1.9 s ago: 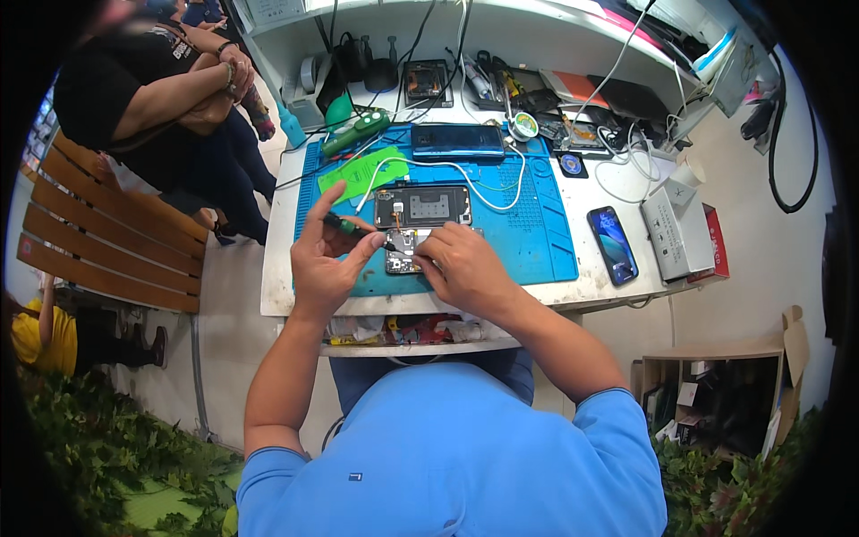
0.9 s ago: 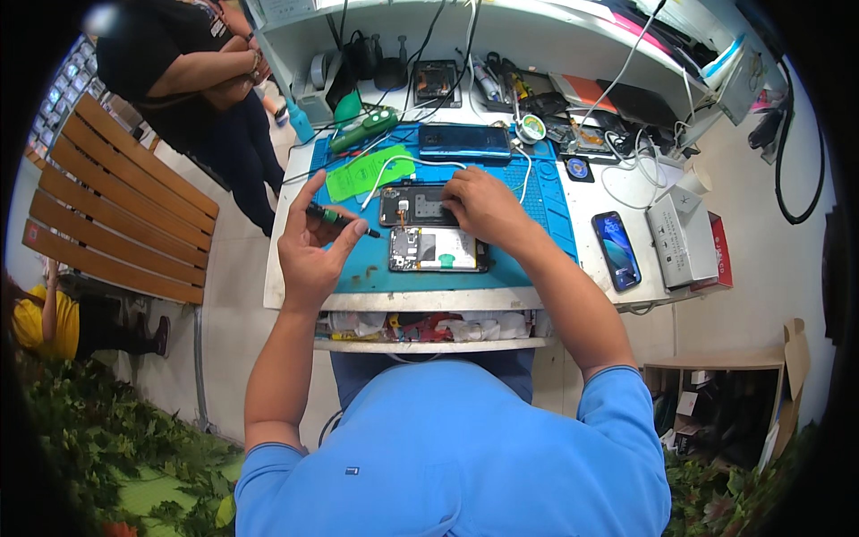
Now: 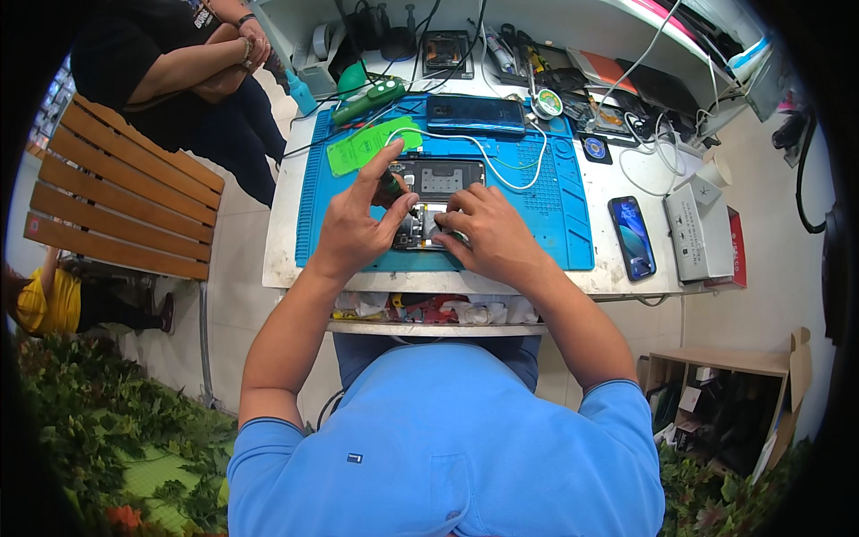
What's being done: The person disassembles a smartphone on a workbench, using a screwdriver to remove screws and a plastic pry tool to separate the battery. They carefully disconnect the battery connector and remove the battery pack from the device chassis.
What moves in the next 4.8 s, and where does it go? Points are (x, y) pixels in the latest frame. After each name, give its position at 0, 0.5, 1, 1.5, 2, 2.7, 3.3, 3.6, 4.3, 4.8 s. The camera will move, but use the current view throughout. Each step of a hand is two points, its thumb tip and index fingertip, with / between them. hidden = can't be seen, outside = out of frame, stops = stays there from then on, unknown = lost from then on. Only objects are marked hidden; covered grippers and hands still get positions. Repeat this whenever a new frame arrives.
green and black screwdriver: (395, 189) (412, 200) (410, 195) (412, 193) (415, 195) (411, 195) (415, 197) (423, 202) (419, 192) (423, 194)
left hand: (416, 199)/(398, 140) (427, 215)/(441, 170) (422, 211)/(430, 171) (427, 210)/(432, 166) (430, 212)/(437, 172) (428, 205)/(438, 167) (429, 206)/(439, 163) (435, 213)/(453, 164) (435, 197)/(442, 154) (442, 206)/(450, 161)
right hand: (439, 242)/(443, 226) (447, 250)/(448, 227) (423, 268)/(437, 209) (421, 295)/(438, 226) (422, 301)/(438, 235) (430, 289)/(458, 195) (420, 312)/(444, 230) (426, 304)/(444, 230) (418, 284)/(437, 227) (426, 293)/(449, 225)

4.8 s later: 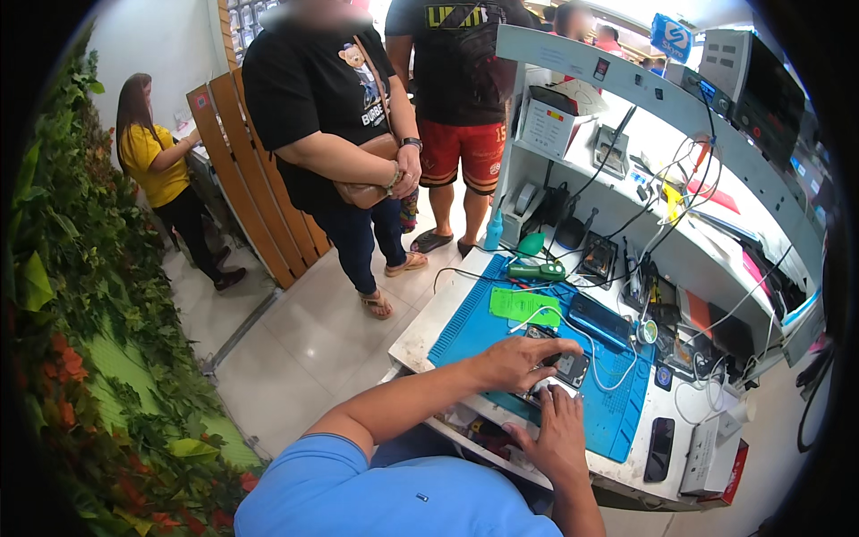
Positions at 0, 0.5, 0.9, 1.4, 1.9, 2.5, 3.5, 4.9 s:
green and black screwdriver: (549, 362) (548, 362) (547, 360) (546, 360) (546, 362) (551, 362) (541, 353) (528, 345)
left hand: (555, 377)/(579, 350) (552, 375)/(576, 348) (552, 373)/(577, 347) (550, 373)/(576, 345) (548, 374)/(578, 348) (549, 373)/(581, 347) (539, 370)/(565, 338) (534, 366)/(548, 320)
right hand: (505, 430)/(546, 391) (494, 430)/(544, 384) (495, 427)/(548, 381) (498, 425)/(548, 380) (530, 390)/(544, 376) (533, 391)/(541, 384) (531, 425)/(544, 416) (534, 392)/(542, 391)

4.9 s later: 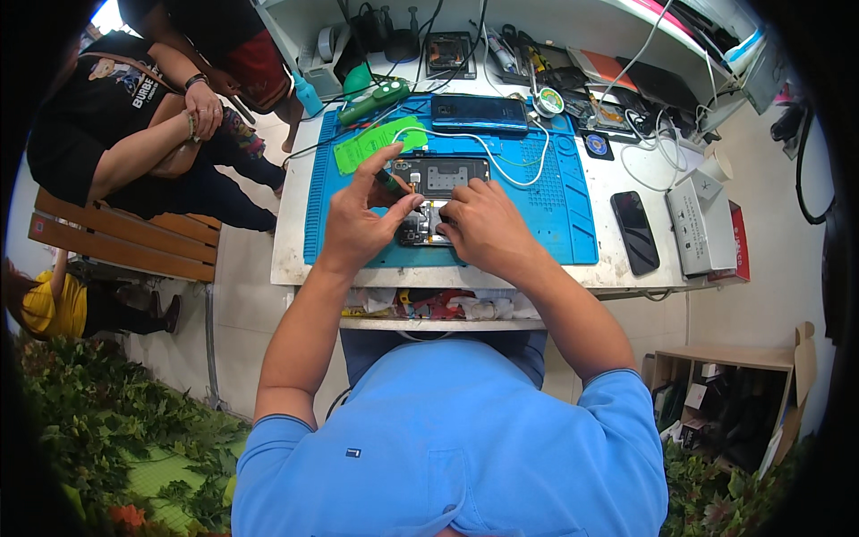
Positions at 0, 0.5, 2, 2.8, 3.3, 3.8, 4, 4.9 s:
green and black screwdriver: (393, 185) (391, 179) (414, 170) (424, 175) (431, 167) (415, 168) stops
left hand: (419, 203)/(397, 145) (415, 193)/(386, 134) (431, 182)/(438, 140) (448, 188)/(448, 147) (448, 175)/(454, 134) (424, 185)/(435, 144) (428, 185)/(443, 146) (422, 180)/(440, 132)
right hand: (443, 229)/(453, 223) (433, 222)/(438, 212) (454, 243)/(458, 232) (457, 243)/(460, 217) (461, 259)/(462, 230) (449, 261)/(464, 237) (452, 265)/(468, 241) (451, 239)/(464, 202)

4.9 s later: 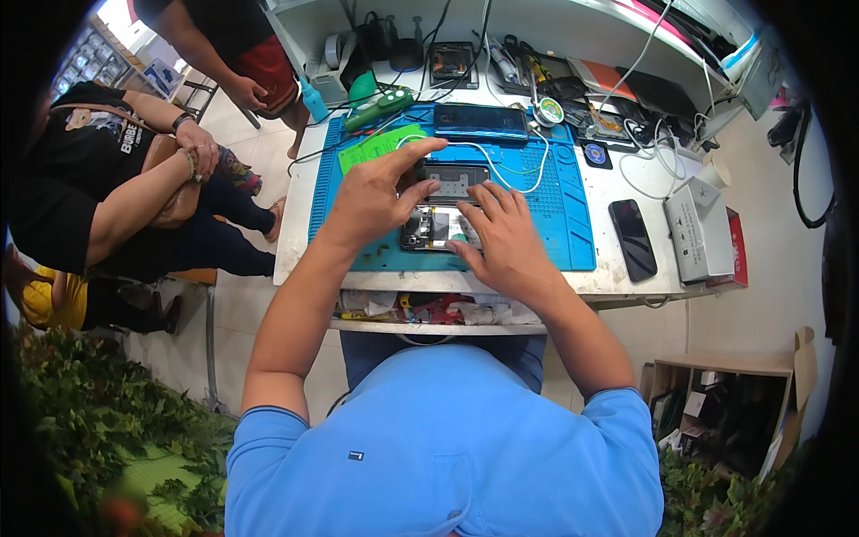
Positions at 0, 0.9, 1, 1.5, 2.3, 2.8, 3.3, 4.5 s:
green and black screwdriver: (420, 175) (392, 167) (381, 165) (381, 178) (405, 181) (400, 175) stops
left hand: (424, 186)/(442, 139) (417, 180)/(384, 120) (409, 177)/(372, 118) (401, 191)/(378, 133) (420, 197)/(423, 157) (414, 192)/(411, 151) (419, 188)/(419, 151) (413, 184)/(428, 138)
right hand: (451, 245)/(465, 208) (439, 207)/(440, 196) (445, 198)/(444, 190) (475, 206)/(457, 189) (469, 238)/(457, 224) (469, 240)/(455, 221) (469, 241)/(456, 221) (449, 234)/(455, 222)

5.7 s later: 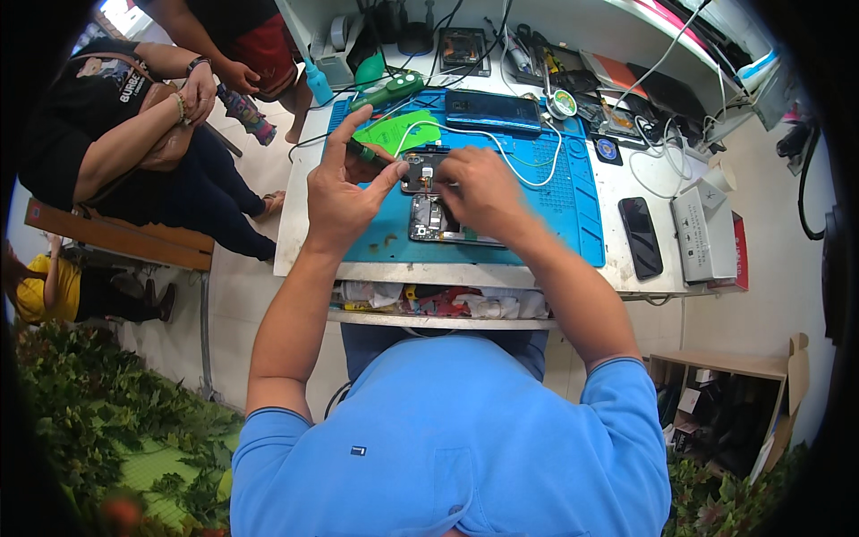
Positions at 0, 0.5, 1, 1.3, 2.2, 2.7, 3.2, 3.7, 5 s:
green and black screwdriver: (374, 157) (388, 183) (402, 194) (407, 192) (406, 182) (398, 181) (386, 184) (383, 195) (412, 210)
left hand: (404, 169)/(368, 110) (408, 203)/(389, 143) (419, 211)/(429, 163) (427, 210)/(431, 165) (421, 202)/(435, 162) (411, 202)/(431, 150) (409, 200)/(392, 136) (410, 208)/(389, 147) (427, 226)/(434, 185)
right hand: (442, 189)/(443, 181) (471, 188)/(464, 176) (473, 250)/(460, 224) (472, 251)/(460, 225) (463, 251)/(461, 230) (463, 248)/(461, 232) (454, 233)/(453, 219) (469, 181)/(466, 173) (472, 250)/(464, 226)

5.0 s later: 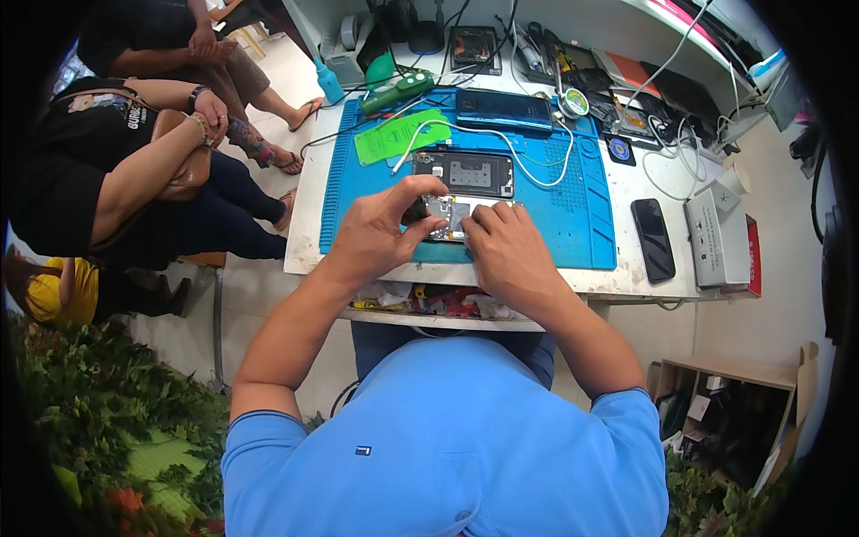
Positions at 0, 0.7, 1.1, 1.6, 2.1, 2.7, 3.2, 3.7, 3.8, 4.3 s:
green and black screwdriver: (420, 209) (418, 207) (413, 203) (414, 202) (414, 203) (420, 211) (406, 203) (389, 204) (389, 202) (407, 216)
left hand: (436, 226)/(442, 185) (440, 224)/(437, 196) (438, 221)/(428, 192) (432, 217)/(419, 191) (435, 219)/(422, 192) (431, 227)/(437, 193) (428, 223)/(417, 167) (415, 217)/(395, 164) (415, 217)/(396, 164) (420, 232)/(428, 185)
right hand: (481, 250)/(474, 226) (483, 254)/(473, 223) (485, 256)/(474, 220) (485, 257)/(473, 220) (488, 259)/(473, 220) (472, 255)/(464, 231) (452, 250)/(451, 231) (472, 184)/(474, 178) (480, 176)/(482, 172) (486, 223)/(478, 216)

